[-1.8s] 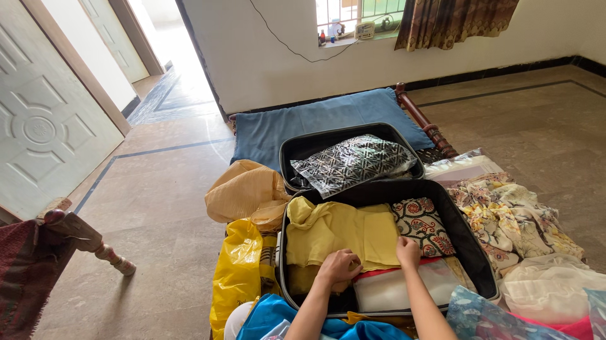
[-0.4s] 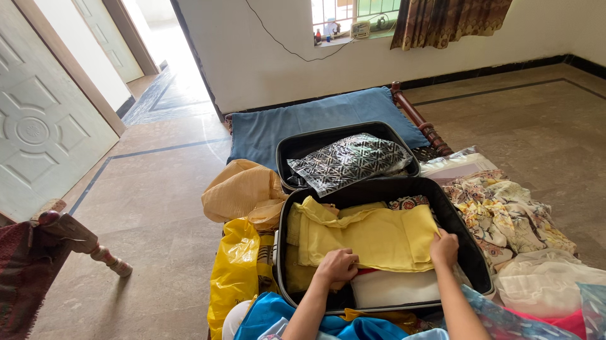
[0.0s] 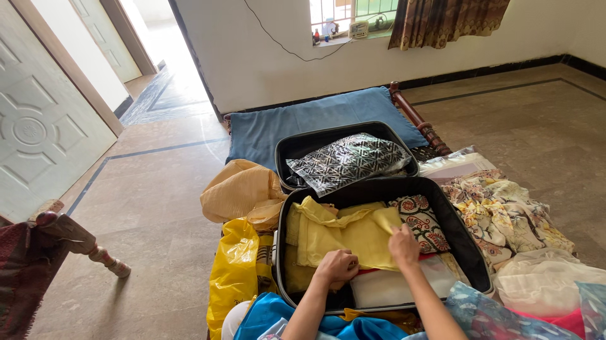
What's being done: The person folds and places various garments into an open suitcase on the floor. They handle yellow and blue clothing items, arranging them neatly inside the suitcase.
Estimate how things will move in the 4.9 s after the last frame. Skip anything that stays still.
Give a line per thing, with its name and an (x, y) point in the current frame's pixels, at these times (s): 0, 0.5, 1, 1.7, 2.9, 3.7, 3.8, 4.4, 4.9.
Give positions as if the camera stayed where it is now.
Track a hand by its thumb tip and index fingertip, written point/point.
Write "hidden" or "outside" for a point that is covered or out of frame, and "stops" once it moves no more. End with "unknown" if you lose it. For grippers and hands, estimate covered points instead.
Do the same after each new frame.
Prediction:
pale yellow garment: (349, 236) (348, 235) (352, 237) (351, 235) (377, 233) (367, 233) stops
left hand: (357, 266)/(353, 265) (358, 266)/(351, 266) (329, 226)/(330, 207) (297, 238)/(291, 228) (316, 220)/(305, 211) (309, 213)/(312, 200) (310, 209)/(313, 195) (307, 203)/(304, 200) (313, 208)/(314, 206)
right hand: (394, 233)/(393, 228) (392, 233)/(394, 232) (390, 242)/(405, 240) (398, 228)/(400, 229) (436, 242)/(441, 233) (438, 239)/(443, 227) stops

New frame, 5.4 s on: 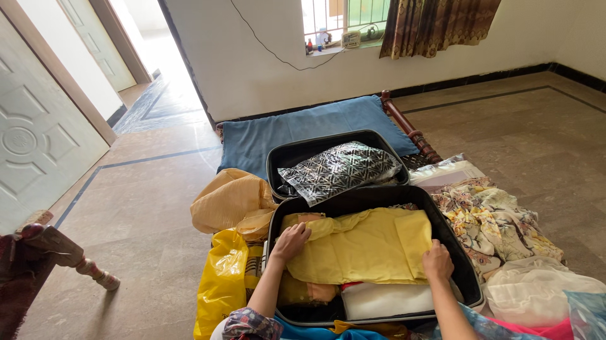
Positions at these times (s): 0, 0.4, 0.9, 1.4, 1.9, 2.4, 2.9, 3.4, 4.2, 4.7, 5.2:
pale yellow garment: (363, 246) (362, 248) (344, 243) (343, 245) (344, 244) (345, 247) (337, 246) (340, 246) (327, 254) stops
left hand: (304, 237)/(306, 233) (325, 243)/(322, 239) (352, 248)/(353, 245) (351, 251)/(351, 248) (350, 250)/(351, 247) (328, 241)/(332, 233) (340, 249)/(338, 247) (345, 262)/(347, 253) (302, 244)/(306, 238) (303, 252)/(279, 249) (310, 244)/(298, 232)
right hand: (428, 249)/(433, 239) (427, 245)/(431, 234) (392, 244)/(391, 233) (386, 244)/(386, 244) (387, 255)/(394, 253) (383, 247)/(385, 241) (354, 251)/(354, 249) (355, 256)/(358, 252) (328, 251)/(332, 249) (330, 259)/(340, 255) (330, 262)/(340, 255)

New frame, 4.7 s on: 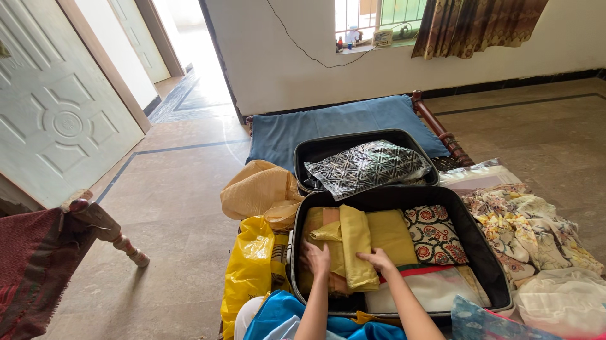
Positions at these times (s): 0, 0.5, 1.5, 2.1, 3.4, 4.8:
pale yellow garment: (352, 246) (353, 246) (358, 244) (376, 242) (370, 235) (369, 229)
left hand: (327, 243)/(304, 239) (336, 236)/(325, 223) (356, 252)/(346, 245) (361, 248)/(362, 237) (352, 246)/(354, 241) (375, 259)/(363, 239)
right hand: (354, 252)/(363, 250) (353, 255)/(364, 250) (363, 239)/(370, 237) (382, 234)/(381, 237) (375, 225)/(371, 231) (364, 242)/(362, 225)

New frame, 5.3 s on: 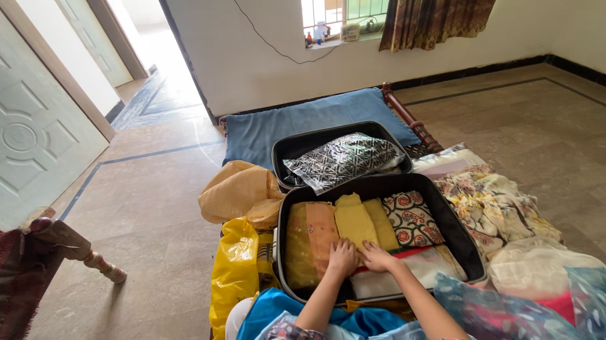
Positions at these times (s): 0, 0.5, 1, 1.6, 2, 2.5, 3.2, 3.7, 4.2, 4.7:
pale yellow garment: (355, 226) (354, 226) (355, 227) (342, 201) stops
light blue garment with dark trim: (398, 333) (398, 333) (398, 333) outside outside (347, 337) (378, 251) (366, 265) (350, 199) (366, 222)
left hand: (359, 257)/(353, 242) (364, 269)/(361, 256) (362, 262)/(361, 262) (338, 253)/(341, 249) (342, 244)/(348, 250) (341, 235)/(353, 254) (349, 258)/(348, 247) (313, 215)/(314, 208) (306, 216)/(300, 204) (327, 243)/(305, 223)
right hand: (360, 259)/(354, 244) (369, 268)/(362, 250) (373, 259)/(370, 254) outside (342, 294)/(345, 290) (350, 303)/(353, 293) (375, 186)/(373, 189) (369, 266)/(393, 262) (388, 197)/(390, 185) (384, 252)/(391, 233)

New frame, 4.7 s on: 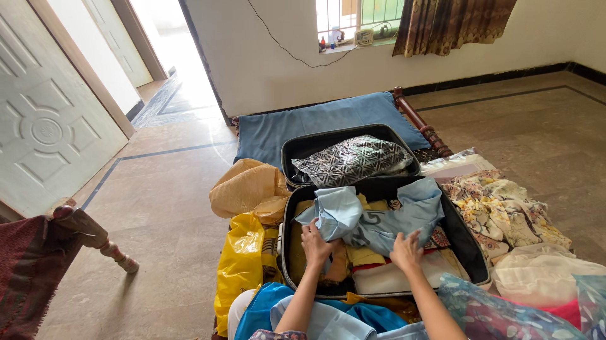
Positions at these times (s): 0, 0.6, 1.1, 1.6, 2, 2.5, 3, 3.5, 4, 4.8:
light blue garment with dark trim: (377, 221) (378, 224) (376, 226) (380, 229) (378, 229) (381, 229) (387, 228) (386, 235) (390, 235) (394, 236)
left hand: (338, 239)/(317, 219) (362, 257)/(362, 240) (355, 245)/(352, 237) (333, 238)/(327, 231) (325, 241)/(320, 233) (324, 233)/(311, 230) (343, 253)/(351, 240) (340, 247)/(335, 235) (326, 231)/(326, 237) (343, 244)/(346, 227)
right hand: (394, 253)/(403, 235) (360, 235)/(367, 231) (376, 241)/(375, 232) (382, 244)/(385, 225) (400, 239)/(397, 226) (388, 240)/(384, 228) (384, 234)/(376, 232) (418, 245)/(412, 239) (363, 244)/(363, 236) (354, 244)/(358, 231)

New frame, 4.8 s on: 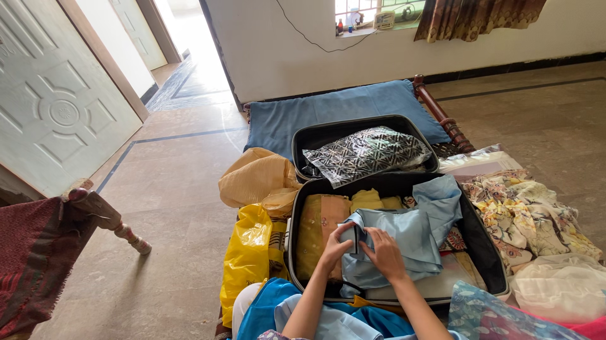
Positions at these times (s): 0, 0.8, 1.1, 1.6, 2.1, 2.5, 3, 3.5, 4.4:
left hand: (350, 241)/(354, 224) (356, 238)/(356, 226) (351, 236)/(351, 225) (339, 224)/(345, 220) (345, 230)/(342, 218) (345, 230)/(343, 218) (345, 230)/(345, 219) (346, 231)/(344, 219) (364, 249)/(363, 229)
right hand: (362, 244)/(366, 230) (369, 236)/(368, 229) (359, 246)/(356, 238) (365, 246)/(356, 238) (365, 248)/(356, 239) (366, 249)/(356, 240) (366, 249)/(356, 241) (353, 254)/(360, 232) (371, 238)/(369, 230)

